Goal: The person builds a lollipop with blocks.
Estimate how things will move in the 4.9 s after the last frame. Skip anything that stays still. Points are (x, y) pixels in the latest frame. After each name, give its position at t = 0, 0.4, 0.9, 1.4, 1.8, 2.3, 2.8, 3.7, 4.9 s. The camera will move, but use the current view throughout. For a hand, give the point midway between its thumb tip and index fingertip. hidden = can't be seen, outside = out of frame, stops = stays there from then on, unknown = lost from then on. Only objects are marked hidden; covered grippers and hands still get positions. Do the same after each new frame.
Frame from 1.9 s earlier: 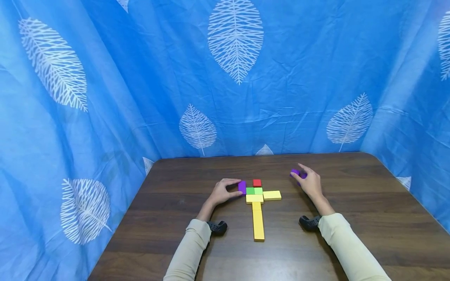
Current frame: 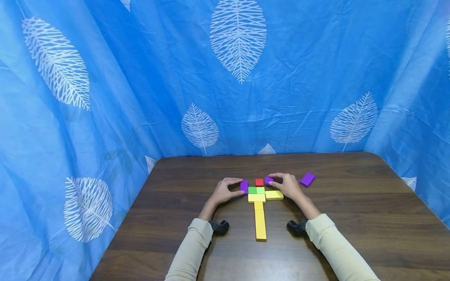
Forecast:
small purple square block: (269, 180) (267, 182) (262, 183) stops
yellow rectangular block: (274, 195) (274, 195) (274, 195) (274, 195) (274, 195) (274, 195) (274, 195) (275, 195) (272, 185)
right hand: (271, 180) (269, 181) (265, 182) (263, 182) (263, 182) (263, 180) (267, 181) (281, 196) (277, 188)

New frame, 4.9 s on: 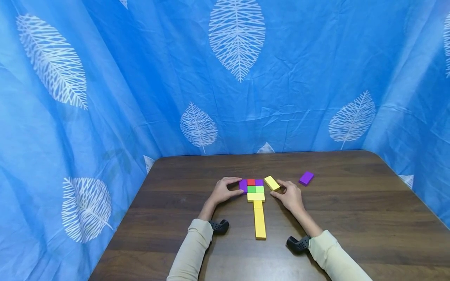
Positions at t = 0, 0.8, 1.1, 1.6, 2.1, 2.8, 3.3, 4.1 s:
right hand: (276, 187) (272, 184) (270, 185) (270, 186) (270, 186) (271, 185) (288, 178) (304, 177)

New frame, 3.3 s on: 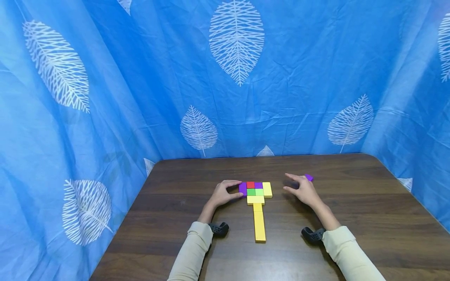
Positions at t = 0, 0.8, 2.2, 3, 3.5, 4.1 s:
purple rectangular block: (308, 179) (300, 179) (278, 177) (260, 176) (254, 178) (253, 180)
right hand: (288, 181) (303, 180) (284, 177) (267, 174) (262, 176) (261, 177)

